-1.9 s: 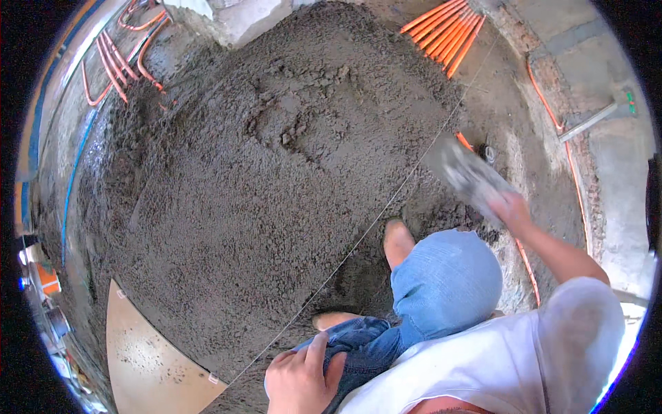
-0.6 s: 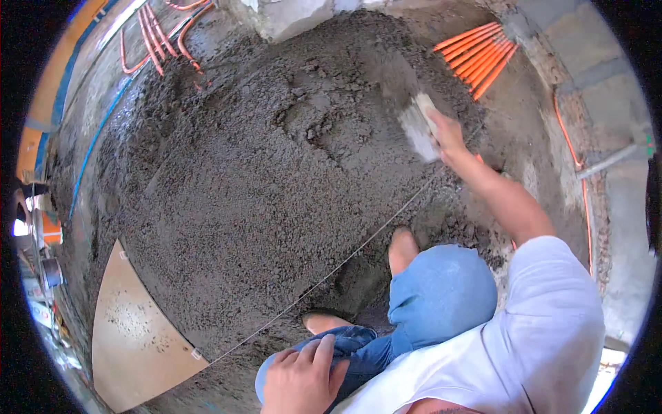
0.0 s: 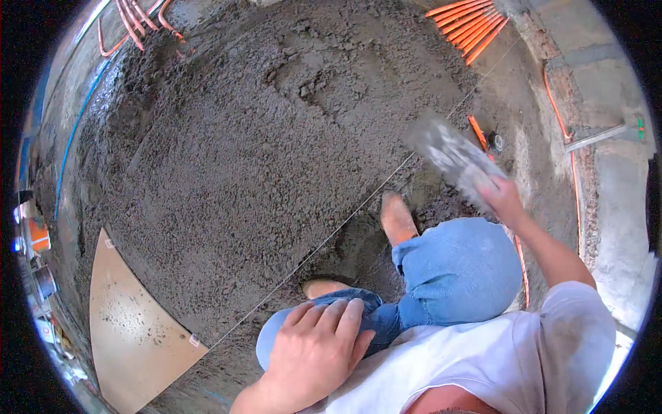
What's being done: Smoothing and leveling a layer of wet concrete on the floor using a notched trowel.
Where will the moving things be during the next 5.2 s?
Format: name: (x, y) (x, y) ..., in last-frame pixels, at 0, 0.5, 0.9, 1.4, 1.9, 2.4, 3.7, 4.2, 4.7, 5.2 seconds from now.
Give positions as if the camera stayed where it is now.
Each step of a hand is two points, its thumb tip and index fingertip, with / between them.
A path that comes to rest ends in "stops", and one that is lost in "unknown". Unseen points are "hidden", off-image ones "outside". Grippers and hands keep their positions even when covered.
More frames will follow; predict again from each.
notched steel trowel with cream handle: (460, 164) (337, 145) (329, 132) (462, 184) (374, 124) (169, 123) (357, 62) (301, 65) (263, 293) (196, 169)
left hand: (368, 336)/(356, 308) (349, 342)/(333, 313) (351, 341)/(334, 312) (356, 340)/(342, 314) (355, 324)/(338, 302) (234, 358)/(228, 351) (299, 331)/(285, 317) (341, 353)/(323, 344) (362, 393)/(343, 374) (330, 373)/(309, 351)
right hand: (479, 191)/(480, 184) (342, 136)/(345, 147) (329, 116)/(334, 129) (486, 216)/(486, 208) (411, 140)/(416, 138) (155, 109)/(164, 113) (371, 65)/(376, 60) (332, 60)/(333, 45) (276, 290)/(267, 275) (207, 160)/(218, 158)

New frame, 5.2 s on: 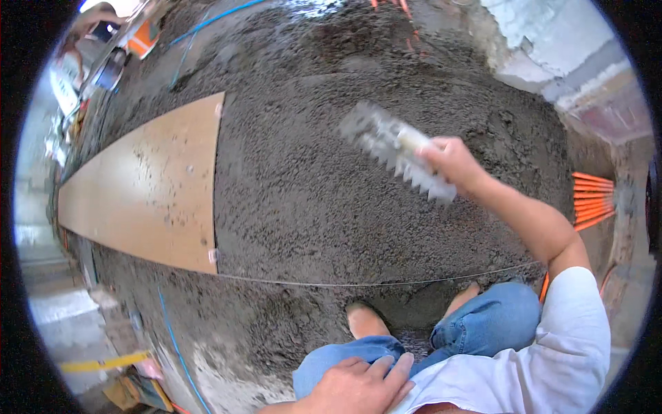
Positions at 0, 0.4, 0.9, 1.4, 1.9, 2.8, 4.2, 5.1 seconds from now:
notched steel trowel with cream handle: (398, 149) (410, 97) (373, 80) (462, 116) (560, 177) (344, 93) (553, 160) (528, 143)
left hand: (405, 387)/(406, 360) (381, 373)/(380, 342) (381, 390)/(380, 351) (422, 382)/(415, 353) (413, 314)/(409, 295) (208, 195)/(191, 186) (265, 200)/(262, 181) (428, 358)/(430, 328)
right hand: (420, 155)/(419, 160) (410, 74)/(412, 82) (369, 56)/(372, 68) (470, 102)/(466, 111) (547, 201)/(553, 192) (345, 73)/(347, 77) (536, 183)/(543, 177) (514, 162)/(515, 159)

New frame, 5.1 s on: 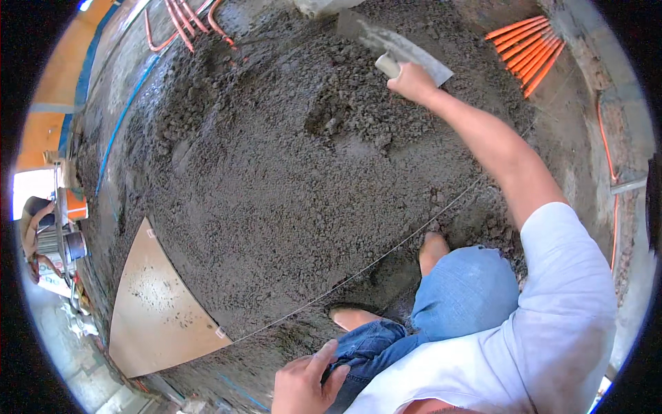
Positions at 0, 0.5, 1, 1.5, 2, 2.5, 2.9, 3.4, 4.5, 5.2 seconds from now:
notched steel trowel with cream handle: (395, 50) (375, 56) (335, 75) (241, 103) (234, 96) (262, 94) (476, 67) (380, 78) (219, 176) (171, 175)
left hand: (345, 370)/(335, 343) (348, 362)/(339, 336) (350, 355)/(337, 329) (320, 363)/(314, 343) (315, 382)/(306, 355) (337, 383)/(327, 361) (341, 361)/(334, 336) (346, 356)/(336, 332) (192, 294)/(188, 296) (188, 286)/(177, 290)
right hand: (393, 82)/(396, 75) (379, 88)/(381, 83) (341, 96)/(347, 93) (225, 89)/(231, 89) (216, 85)/(223, 87) (255, 85)/(259, 88) (471, 98)/(470, 81) (402, 82)/(402, 84) (223, 157)/(235, 157) (152, 168)/(155, 167)

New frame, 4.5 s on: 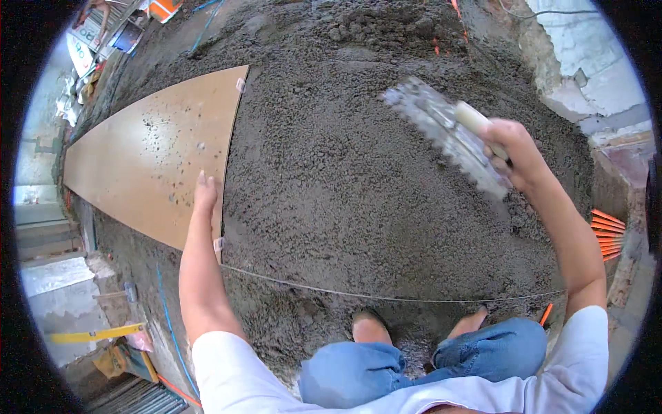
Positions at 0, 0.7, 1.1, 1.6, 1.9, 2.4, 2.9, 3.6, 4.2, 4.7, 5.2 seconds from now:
notched steel trowel with cream handle: (450, 132) (324, 60) (343, 60) (567, 237) (582, 256) (564, 253) (584, 199) (551, 218) (532, 203) (551, 177) (574, 183)
left hand: (213, 176)/(204, 174) (220, 167)/(200, 157) (223, 166)/(203, 156) (218, 180)/(209, 175) (315, 233)/(317, 207) (456, 376)/(459, 347) (448, 367)/(449, 340) (446, 380)/(444, 352) (452, 381)/(450, 353) (443, 385)/(443, 357) (445, 388)/(447, 360)
right hand: (484, 131)/(485, 141) (314, 35)/(317, 37) (338, 35)/(342, 42) (580, 243)/(572, 241) (569, 265)/(573, 260) (547, 280)/(553, 274) (566, 213)/(569, 213) (531, 233)/(533, 231) (516, 233)/(520, 230) (540, 200)/(541, 197) (558, 199)/(559, 200)

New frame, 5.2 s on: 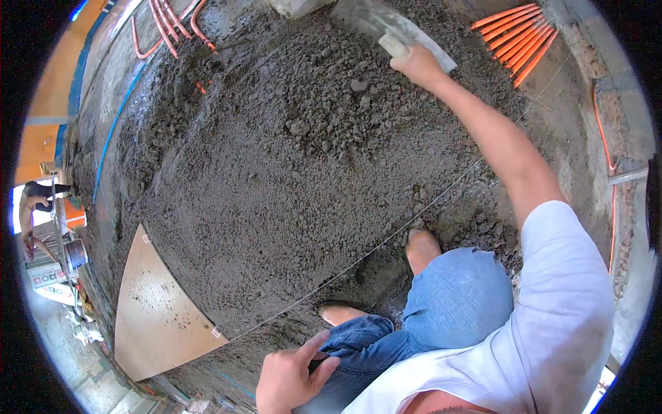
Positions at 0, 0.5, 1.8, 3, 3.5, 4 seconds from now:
notched steel trowel with cream handle: (395, 33) (410, 103) (356, 61) (367, 25) (450, 25) (444, 40)
left hand: (339, 365)/(327, 338) (339, 364)/(328, 337) (336, 364)/(326, 337) (335, 342)/(326, 319) stops
right hand: (393, 68)/(402, 63) (423, 137)/(428, 124) (357, 96)/(364, 87) (349, 37)/(362, 41) (430, 40)/(444, 45) (432, 59)/(443, 57)

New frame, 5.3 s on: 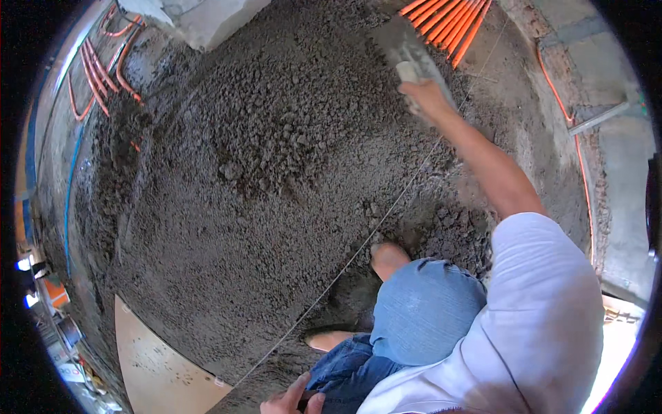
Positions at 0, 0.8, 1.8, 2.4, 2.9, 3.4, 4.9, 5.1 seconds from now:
notched steel trowel with cream handle: (414, 68) (334, 133) (270, 144) (301, 154) (261, 135) (284, 121) (296, 158) (320, 122)
left hand: (319, 395)/(307, 375) (327, 395)/(315, 373) (338, 402)/(320, 385) (335, 402)/(318, 386) (338, 402)/(322, 387) (338, 408)/(322, 391) (335, 405)/(320, 386) (332, 404)/(318, 386)
right hand: (400, 84)/(401, 84) (343, 172)/(348, 157) (294, 171)/(293, 158) (332, 178)/(328, 164) (268, 158)/(275, 154) (280, 141)/(286, 140) (323, 190)/(321, 175) (328, 160)/(333, 154)

